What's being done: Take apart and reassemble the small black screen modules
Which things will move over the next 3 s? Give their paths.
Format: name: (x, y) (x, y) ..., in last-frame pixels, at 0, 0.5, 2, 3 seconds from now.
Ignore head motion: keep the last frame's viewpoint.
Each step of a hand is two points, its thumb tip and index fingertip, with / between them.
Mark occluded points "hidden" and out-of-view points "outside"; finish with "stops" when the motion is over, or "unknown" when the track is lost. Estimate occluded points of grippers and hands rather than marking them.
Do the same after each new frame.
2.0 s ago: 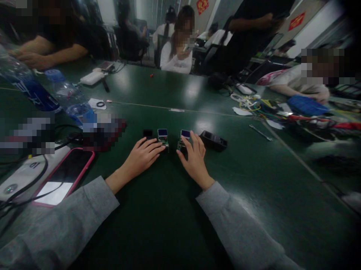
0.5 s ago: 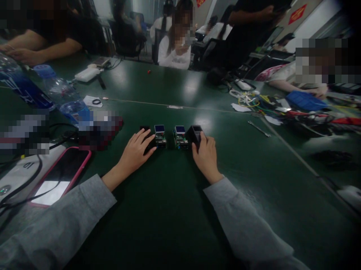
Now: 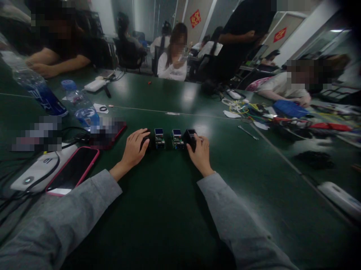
black plastic module case: (191, 138) (191, 142) hidden (339, 243)
left hand: (148, 141)/(150, 134) (134, 134)/(138, 134) (133, 137)/(139, 135) (138, 139)/(140, 136)
right hand: (189, 144)/(195, 134) (200, 140)/(199, 136) unknown

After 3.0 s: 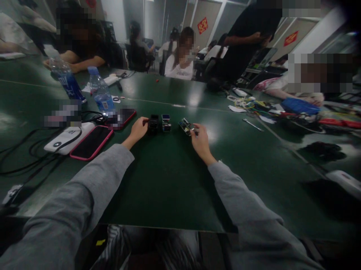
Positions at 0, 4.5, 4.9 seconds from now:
black plastic module case: (334, 200) (261, 172) (152, 140)
green circuit board with screen: (187, 127) (265, 163) (153, 136)
right hand: (192, 131)/(192, 125) (267, 163)/(268, 162) (214, 142)/(210, 138)

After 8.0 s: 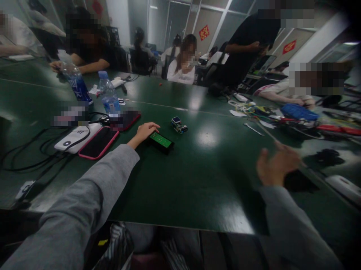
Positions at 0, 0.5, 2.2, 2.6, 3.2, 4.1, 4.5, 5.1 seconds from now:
black plastic module case: (161, 144) (161, 144) (161, 144) (161, 144) (161, 144) (161, 145) (160, 149) (162, 152)
black plastic module case: (299, 182) (299, 182) (299, 182) (299, 182) (221, 158) (166, 141) (166, 144) (166, 149)
green circuit board with screen: (161, 140) (161, 140) (161, 140) (161, 140) (161, 140) (161, 141) (161, 144) (163, 147)
green circuit board with screen: (179, 125) (179, 126) hidden (301, 168) (245, 155) (166, 136) (166, 140) (166, 142)
left hand: (155, 128)/(160, 128) (155, 127)/(159, 127) (155, 128)/(160, 127) (155, 127)/(159, 128) (155, 128)/(159, 128) (156, 126)/(161, 128) (153, 127)/(156, 122) (159, 149)/(165, 133)

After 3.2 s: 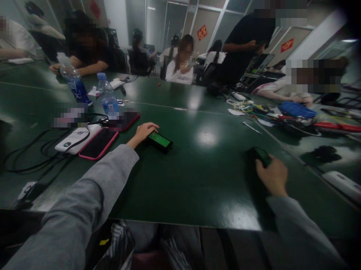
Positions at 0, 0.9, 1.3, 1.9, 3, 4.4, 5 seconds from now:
black plastic module case: (160, 144) (160, 145) (159, 148) (161, 151) (164, 147) (174, 135) (177, 134)
black plastic module case: (217, 155) (165, 142) (165, 145) (165, 151) (165, 146) (158, 135) (152, 130)
green circuit board with screen: (160, 140) (160, 141) (160, 144) (162, 147) (165, 144) hidden hidden
green circuit board with screen: (242, 153) (165, 135) (165, 139) (165, 141) (165, 139) hidden hidden
left hand: (154, 128)/(158, 128) (155, 126)/(160, 128) (152, 127)/(155, 122) (158, 148)/(163, 132) (157, 157)/(156, 125) (152, 137)/(156, 125) (166, 134)/(165, 128)

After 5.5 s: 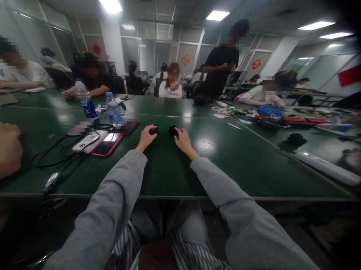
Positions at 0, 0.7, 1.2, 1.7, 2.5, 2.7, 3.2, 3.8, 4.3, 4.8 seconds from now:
black plastic module case: (173, 131) (188, 131) (189, 130) (189, 130) (189, 130) (184, 130) stops
black plastic module case: (153, 131) (146, 130) (144, 129) (144, 129) (144, 129) (146, 128) stops
left hand: (155, 133)/(157, 127) (149, 130)/(150, 128) (162, 138)/(164, 130) (164, 136)/(166, 131) (157, 132)/(153, 125) (155, 132)/(153, 127) (150, 130)/(150, 129) (148, 130)/(150, 129) (139, 128)/(141, 123) (138, 137)/(140, 133)
right hand: (176, 135)/(176, 127) (189, 134)/(190, 129) (175, 136)/(176, 129) (171, 135)/(170, 129) (179, 129)/(180, 126) (182, 131)/(179, 129) (182, 132)/(179, 129) (181, 131)/(180, 129) (188, 128)/(189, 125) (188, 129)/(188, 126)

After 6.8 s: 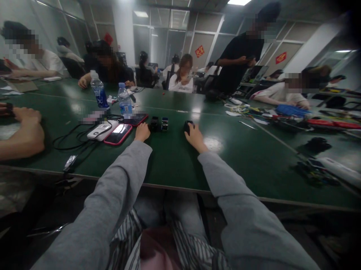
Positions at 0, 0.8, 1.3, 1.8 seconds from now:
black plastic module case: (188, 127) hidden hidden (301, 168)

